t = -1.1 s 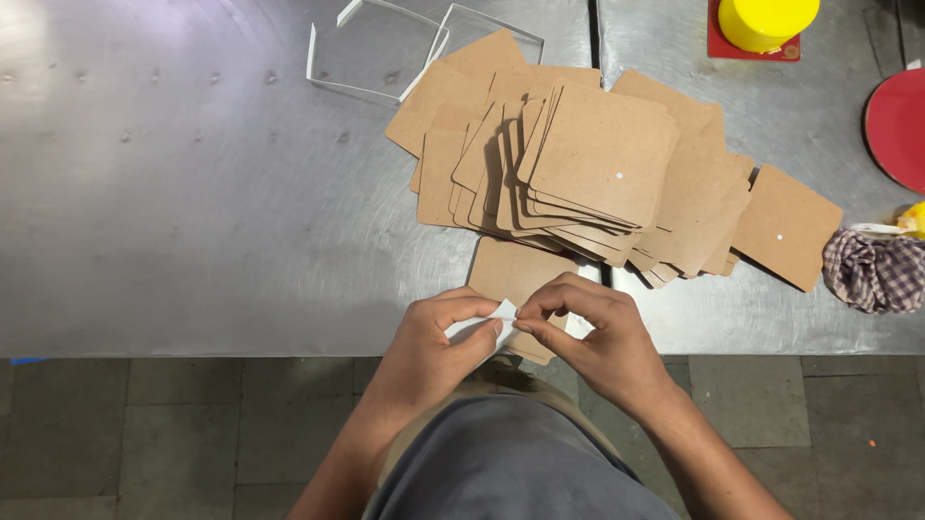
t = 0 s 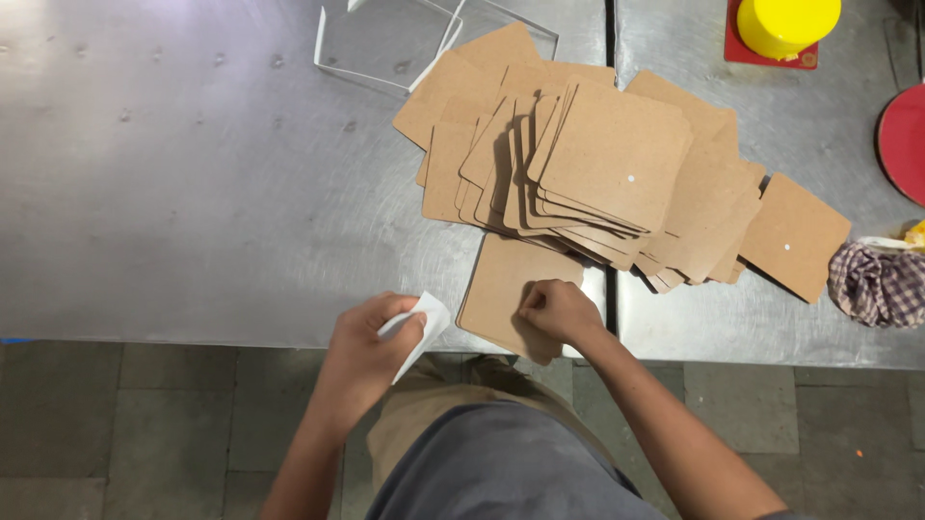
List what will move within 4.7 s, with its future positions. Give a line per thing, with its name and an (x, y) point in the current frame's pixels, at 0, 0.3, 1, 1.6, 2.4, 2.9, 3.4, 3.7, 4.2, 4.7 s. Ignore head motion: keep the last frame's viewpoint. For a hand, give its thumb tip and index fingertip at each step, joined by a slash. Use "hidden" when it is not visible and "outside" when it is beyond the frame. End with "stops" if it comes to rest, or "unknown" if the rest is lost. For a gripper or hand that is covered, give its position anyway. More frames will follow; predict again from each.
white sticker sheet: (419, 329) (426, 344) (346, 296) (502, 333) (500, 331) (496, 336) (511, 301) (507, 289) (499, 325) (500, 316)
square brown cardboard cake board: (519, 296) (519, 296) (613, 169) (614, 159) stops
left hand: (419, 317)/(425, 312) (419, 329)/(424, 322) (334, 283)/(340, 277) (499, 307)/(505, 298) (504, 311)/(509, 302) (510, 313)/(512, 303) (512, 313)/(515, 302) (511, 315)/(516, 305) (510, 313)/(517, 309) (510, 318)/(515, 312)
right hand: (521, 312)/(526, 310) (509, 303)/(523, 280) (626, 245)/(610, 217) (537, 303)/(539, 287) (544, 305)/(547, 298) (524, 316)/(525, 297) (530, 310)/(528, 296) (536, 307)/(531, 297) (534, 321)/(533, 305) (534, 327)/(534, 309)

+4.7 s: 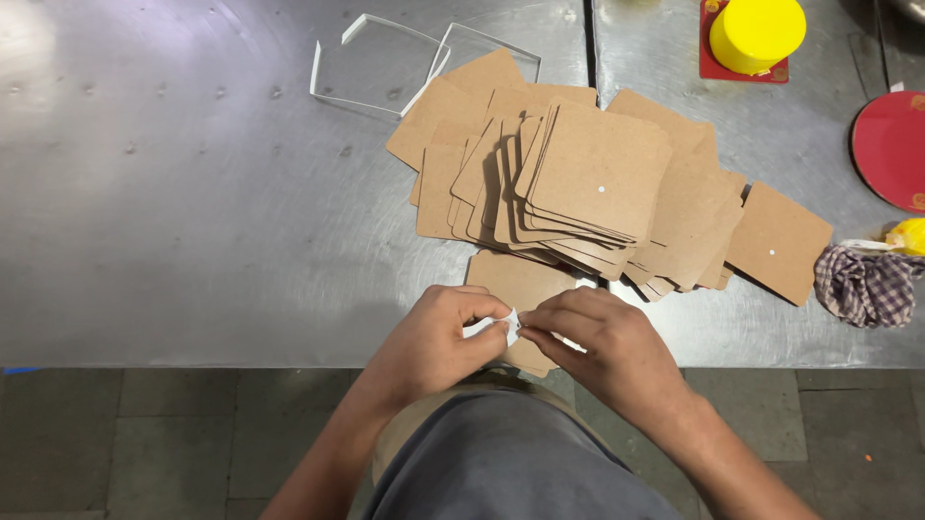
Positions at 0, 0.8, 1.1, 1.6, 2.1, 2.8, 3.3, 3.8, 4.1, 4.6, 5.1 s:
white sticker sheet: (496, 328) (495, 351) (434, 368) (427, 380) (417, 366) (380, 353) (415, 330) (494, 351) (498, 329) (465, 365) (440, 377)
square brown cardboard cake board: (519, 303) (519, 303) (519, 303) (519, 303) (507, 316) (494, 344) (589, 174) stops
left hand: (505, 330)/(510, 324) (511, 329)/(515, 330) (439, 332)/(445, 331) (429, 351)/(437, 349) (409, 335)/(421, 335) (354, 317)/(364, 310) (413, 304)/(423, 300) (499, 321)/(504, 307) (510, 328)/(516, 312) (460, 337)/(461, 323) (438, 354)/(440, 345)
right hand: (530, 338)/(528, 320) (547, 327)/(548, 315) (528, 318)/(534, 313) (530, 319)/(522, 301) (530, 375)/(512, 341) (565, 368)/(528, 342) (583, 244)/(572, 215) (522, 322)/(521, 303) (525, 324)/(522, 303) (530, 312)/(529, 304) (517, 301)/(515, 294)

